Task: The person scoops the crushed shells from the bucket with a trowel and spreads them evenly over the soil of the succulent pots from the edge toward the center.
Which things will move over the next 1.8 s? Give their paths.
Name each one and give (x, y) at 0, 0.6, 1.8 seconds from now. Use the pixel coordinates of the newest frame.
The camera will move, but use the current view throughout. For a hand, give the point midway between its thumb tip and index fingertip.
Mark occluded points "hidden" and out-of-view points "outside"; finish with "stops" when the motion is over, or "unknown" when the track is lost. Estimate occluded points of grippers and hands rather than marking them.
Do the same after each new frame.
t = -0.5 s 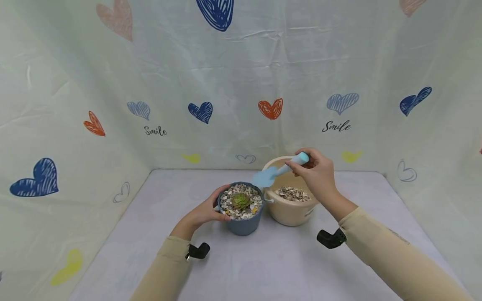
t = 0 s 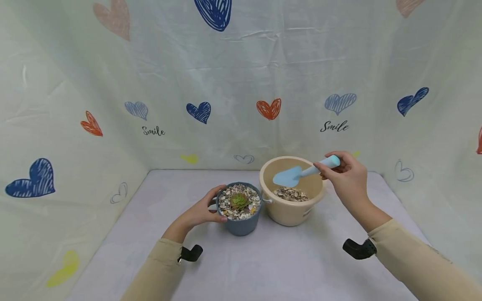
light blue trowel: (304, 173) (311, 187) (315, 188)
left hand: (223, 203) (210, 207) (204, 209)
right hand: (320, 162) (319, 178) (317, 182)

